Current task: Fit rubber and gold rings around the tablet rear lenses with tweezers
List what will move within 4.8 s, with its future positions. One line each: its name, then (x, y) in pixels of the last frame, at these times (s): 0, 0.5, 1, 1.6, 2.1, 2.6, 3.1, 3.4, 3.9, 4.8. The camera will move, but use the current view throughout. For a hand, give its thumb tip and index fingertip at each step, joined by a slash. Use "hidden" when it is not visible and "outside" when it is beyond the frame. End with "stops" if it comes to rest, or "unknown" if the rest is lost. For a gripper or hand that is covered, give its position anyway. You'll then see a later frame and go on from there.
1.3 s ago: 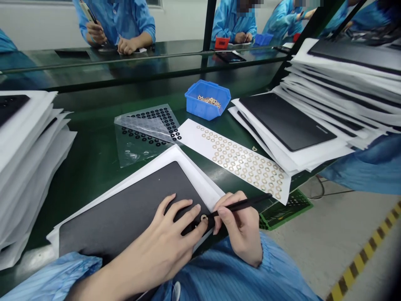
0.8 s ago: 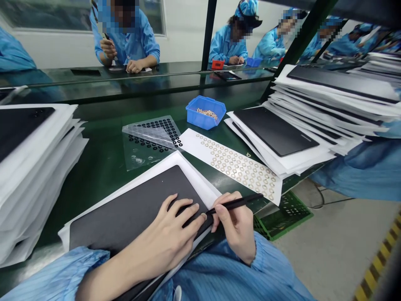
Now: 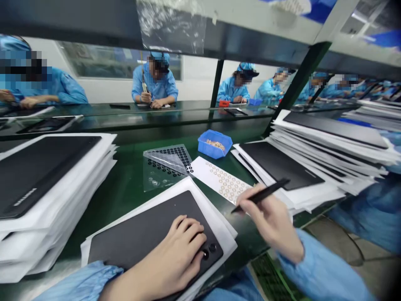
black tweezers: (261, 195) (220, 127) (166, 156) (176, 160) (150, 154) (151, 157) (151, 156) (154, 145) (238, 281) (241, 285)
left hand: (201, 251)/(209, 246) (203, 246)/(205, 241) (144, 173)/(139, 176) (144, 166)/(140, 166) (149, 162)/(146, 162) (145, 157)/(144, 158) (145, 157)/(144, 158) (144, 156)/(142, 156) (191, 192)/(193, 191) (200, 208)/(201, 212)
right hand: (238, 197)/(237, 202) (218, 130)/(218, 134) (171, 163)/(174, 162) (175, 167)/(180, 166) (150, 158)/(152, 159) (144, 161)/(146, 160) (144, 161)/(150, 162) (151, 154)/(154, 157) (223, 251)/(212, 245) (224, 255)/(211, 253)

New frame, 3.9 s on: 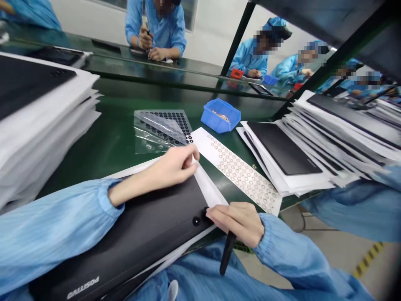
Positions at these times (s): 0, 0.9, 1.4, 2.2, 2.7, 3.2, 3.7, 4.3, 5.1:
black tweezers: (228, 249) (230, 252) (264, 226) (245, 215) (244, 217) (244, 217) (244, 218) (241, 211) (240, 210)
left hand: (191, 161)/(193, 160) (197, 179)/(197, 183) (198, 203)/(204, 202) (195, 228)/(208, 222) (192, 230)/(206, 225) stops
right hand: (216, 221)/(206, 215) (216, 224)/(203, 221) (252, 221)/(217, 214) (225, 205)/(223, 216) (216, 209)/(222, 216) (214, 209)/(223, 217) (215, 208)/(223, 217) (214, 206)/(223, 216) (214, 205)/(221, 213)

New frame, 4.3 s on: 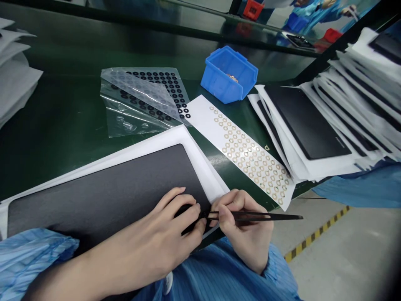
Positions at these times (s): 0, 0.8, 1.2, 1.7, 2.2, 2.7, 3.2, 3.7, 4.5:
black tweezers: (254, 217) (254, 216) (255, 216) (255, 217) (256, 210) (252, 208) (268, 203) (130, 89) (197, 127)
black tablet back cover: (113, 213) (113, 213) (113, 213) (113, 213) (113, 213) (113, 213) (113, 213) (113, 213) (123, 229)
left hand: (189, 233)/(206, 227) (190, 236)/(204, 228) (190, 237)/(204, 229) (190, 238)/(203, 229) (189, 236)/(205, 226) (190, 235)/(203, 228) (196, 228)/(195, 229) (196, 231)/(189, 228) (153, 154)/(155, 148)
right hand: (217, 207)/(229, 222) (218, 205)/(227, 218) (218, 205)/(229, 217) (217, 206)/(229, 220) (222, 205)/(230, 210) (214, 212)/(222, 210) (238, 209)/(239, 209) (108, 105)/(121, 109) (191, 135)/(201, 145)

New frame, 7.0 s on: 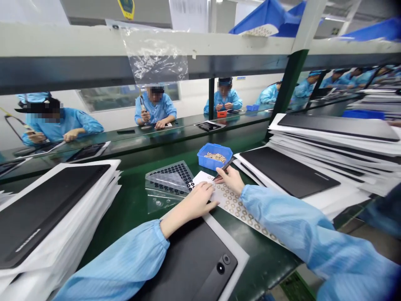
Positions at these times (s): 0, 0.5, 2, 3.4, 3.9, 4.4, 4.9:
black tweezers: (224, 169) (220, 165) (247, 229) (254, 233) (254, 237) (265, 220) (218, 142)
small gold ring: hidden hidden (227, 253) (228, 251) (229, 250) (236, 245) hidden
left hand: (219, 204)/(217, 194) (218, 202)/(217, 193) (217, 273)/(228, 267) (221, 269)/(230, 258) (221, 266)/(230, 257) (219, 265)/(223, 259) (218, 270)/(221, 266)
right hand: (215, 167)/(218, 170) (212, 164)/(216, 167) (234, 226)/(239, 237) (239, 232)/(241, 238) (239, 238)/(239, 242) (247, 224)/(248, 232) (214, 143)/(212, 142)

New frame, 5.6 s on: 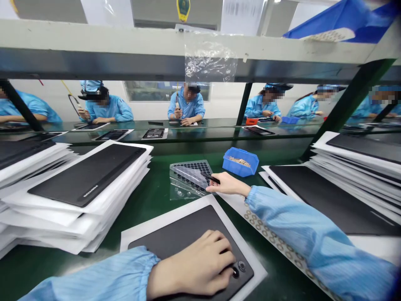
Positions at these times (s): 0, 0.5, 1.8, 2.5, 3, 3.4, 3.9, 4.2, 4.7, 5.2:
black tweezers: (212, 178) (199, 184) (253, 248) (257, 284) (289, 275) (288, 275) (286, 270) (281, 262) (281, 264) (277, 257)
left hand: (233, 275)/(236, 271) (193, 197)/(197, 193) (224, 245)/(232, 244) (225, 249)/(232, 248) (226, 265)/(241, 266) (229, 266)/(241, 265) (229, 267)/(240, 267) (228, 269)/(239, 268) (228, 266)/(239, 268) (230, 267)/(240, 268)
right hand: (207, 189)/(213, 188) (198, 188)/(198, 190) (243, 263)/(244, 266) (247, 264)/(244, 269) (254, 255)/(257, 261) (250, 258)/(255, 265) (250, 258)/(255, 265) (249, 257)/(257, 265) (249, 256)/(256, 264) (247, 254)/(255, 262)

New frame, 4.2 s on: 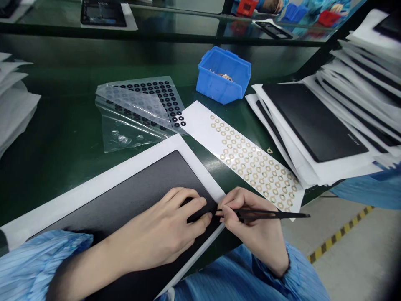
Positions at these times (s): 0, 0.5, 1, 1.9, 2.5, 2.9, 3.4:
black tweezers: (262, 214) (262, 216) (258, 208) (279, 189) (123, 119) (176, 129) (198, 153)
black tablet back cover: (128, 222) (128, 222) (128, 222) (128, 222) (128, 222) (128, 222) (140, 226)
white foam sheet: (189, 156) (189, 156) (189, 156) (189, 156) (189, 156) (189, 156) (174, 149)
left hand: (195, 227)/(209, 220) (196, 226)/(209, 220) (198, 228)/(210, 219) (198, 222)/(203, 220) (197, 228)/(196, 222) (185, 209)/(187, 203) (129, 177)/(118, 184)
right hand: (221, 208)/(232, 219) (221, 208)/(231, 218) (220, 207)/(229, 215) (220, 203)/(231, 200) (110, 137)/(122, 139) (166, 139)/(180, 153) (188, 156)/(199, 163)

